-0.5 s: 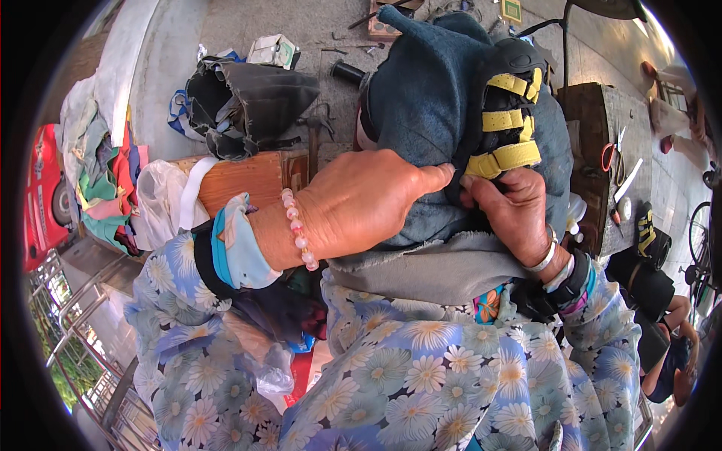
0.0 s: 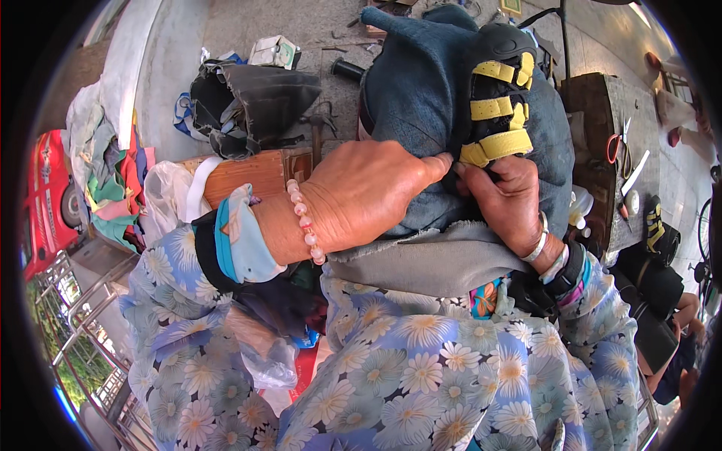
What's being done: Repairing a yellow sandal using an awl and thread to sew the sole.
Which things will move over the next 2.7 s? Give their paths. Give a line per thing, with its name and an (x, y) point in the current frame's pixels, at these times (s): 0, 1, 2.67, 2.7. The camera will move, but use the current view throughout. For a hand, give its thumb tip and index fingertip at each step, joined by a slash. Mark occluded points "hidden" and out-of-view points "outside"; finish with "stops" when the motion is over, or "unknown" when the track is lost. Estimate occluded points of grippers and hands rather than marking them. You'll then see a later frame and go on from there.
yellow and black sandal: (499, 104) (471, 103) (474, 91) (474, 91)
left hand: (409, 174)/(437, 159) (377, 171)/(409, 160) (383, 161)/(427, 151) (381, 161)/(424, 151)
right hand: (463, 167)/(462, 173) (467, 212)/(455, 177) (462, 197)/(459, 183) (461, 197)/(458, 182)

